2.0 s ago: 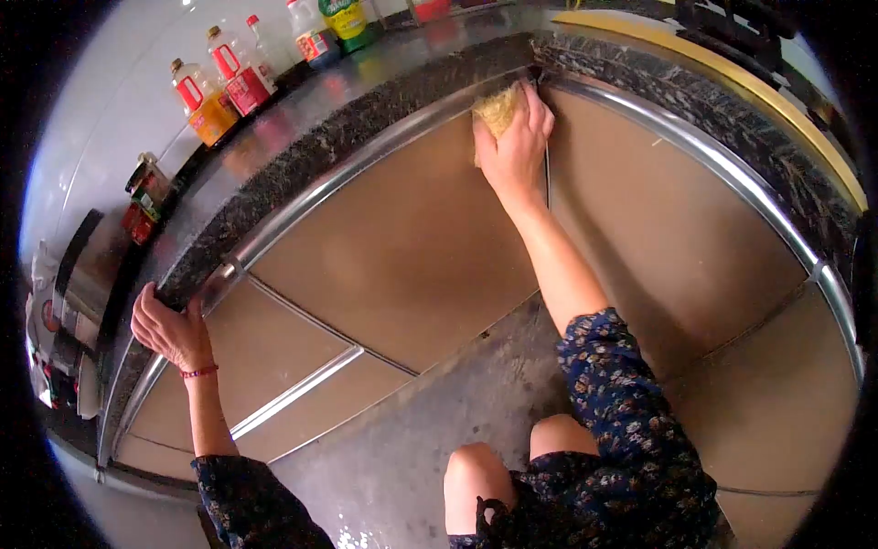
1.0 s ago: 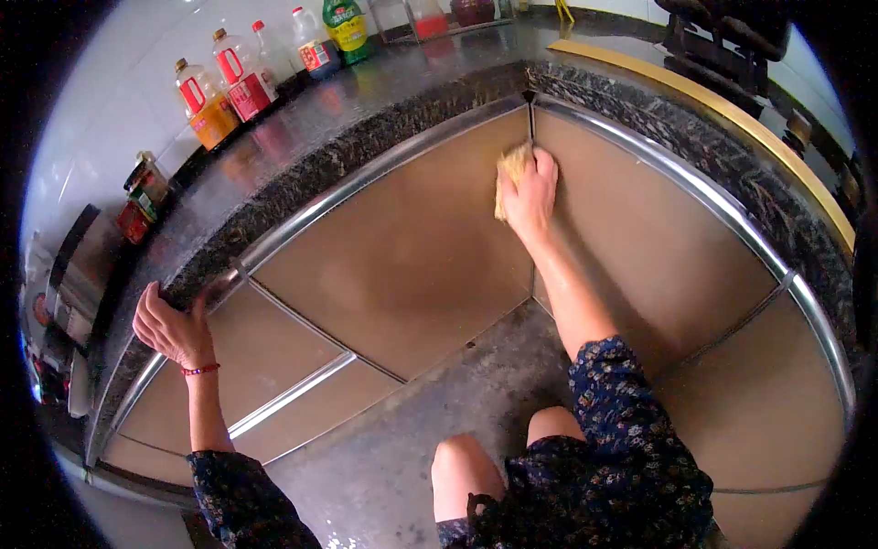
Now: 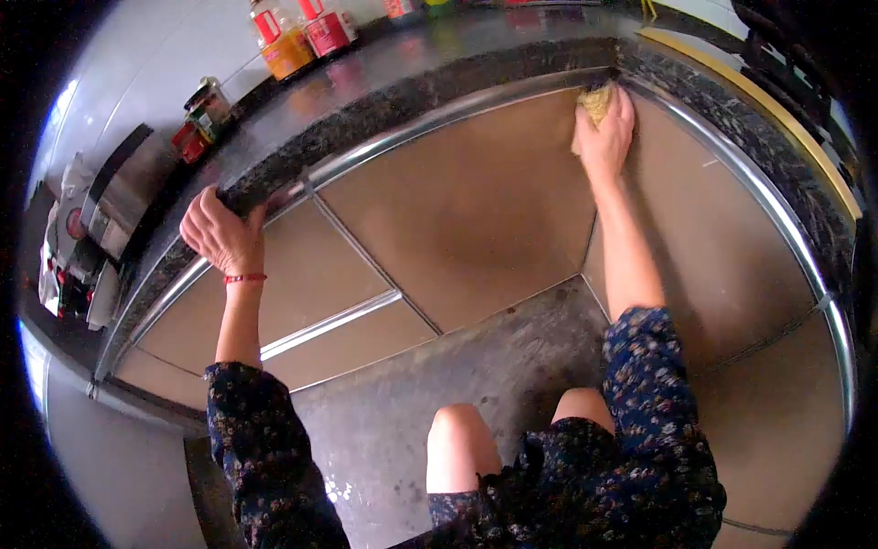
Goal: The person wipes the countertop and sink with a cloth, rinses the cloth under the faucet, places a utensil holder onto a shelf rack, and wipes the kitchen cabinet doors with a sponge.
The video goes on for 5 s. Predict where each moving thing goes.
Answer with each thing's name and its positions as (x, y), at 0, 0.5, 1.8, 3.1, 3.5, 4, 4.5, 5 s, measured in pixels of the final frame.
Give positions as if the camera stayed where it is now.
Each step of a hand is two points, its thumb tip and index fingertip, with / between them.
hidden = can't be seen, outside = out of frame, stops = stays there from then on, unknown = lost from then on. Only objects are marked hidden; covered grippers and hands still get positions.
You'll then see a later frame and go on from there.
yellow sponge with dark scourer: (594, 106) (398, 279) (577, 219) (584, 242) (564, 236) (580, 225) (533, 231) (404, 303)
left hand: (251, 204)/(211, 184) (255, 201)/(214, 182) (252, 197)/(215, 179) (237, 192)/(191, 193) (242, 191)/(189, 186) (243, 192)/(195, 189) (247, 193)/(205, 182) (252, 192)/(207, 179)
right hand: (561, 112)/(593, 89) (410, 266)/(402, 245) (574, 204)/(596, 209) (581, 236)/(590, 236) (552, 232)/(571, 230) (564, 224)/(592, 218) (528, 236)/(539, 219) (416, 298)/(400, 283)

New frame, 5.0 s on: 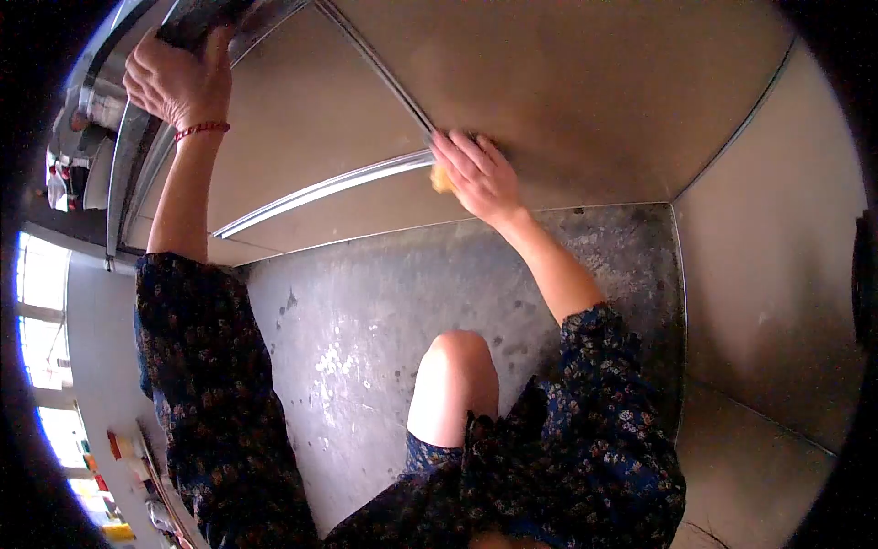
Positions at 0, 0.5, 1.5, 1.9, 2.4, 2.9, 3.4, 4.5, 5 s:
yellow sponge with dark scourer: (443, 176) (668, 73) (510, 189) (620, 202) (589, 202) (480, 210) (641, 201) (669, 186) hidden
left hand: (227, 22)/(159, 26) (223, 19)/(149, 35) (217, 24)/(148, 36) (193, 30)/(131, 55) (190, 40)/(132, 63) (209, 28)/(129, 43) (206, 33)/(153, 45) (228, 26)/(171, 29) (220, 19)/(172, 9)
right hand: (462, 172)/(443, 147) (649, 74)/(683, 60) (524, 182)/(528, 161) (627, 197)/(623, 197) (605, 194)/(593, 185) (505, 197)/(492, 193) (649, 191)/(646, 187) (674, 181)/(678, 171) unknown

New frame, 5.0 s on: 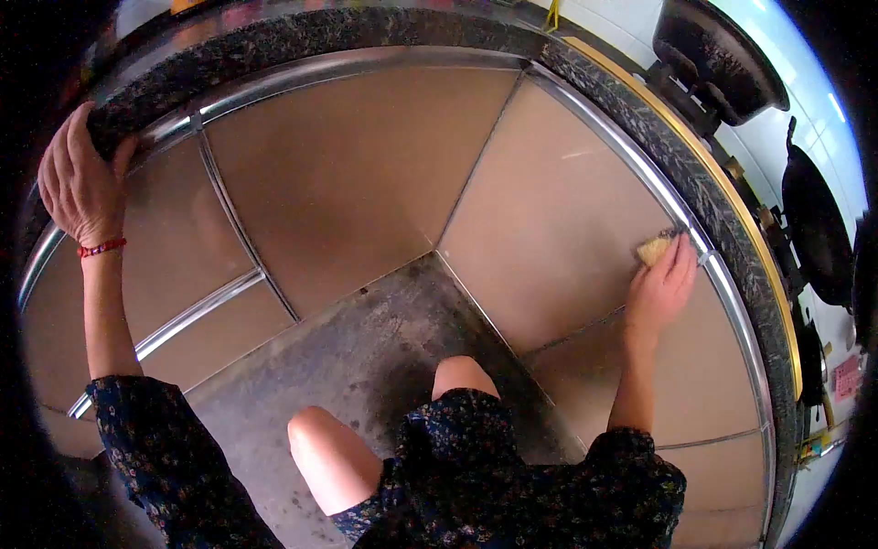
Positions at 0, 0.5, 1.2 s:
yellow sponge with dark scourer: (657, 248) (507, 93) (646, 235)
right hand: (654, 249)/(669, 230) (517, 101)/(524, 90) (653, 242)/(668, 214)

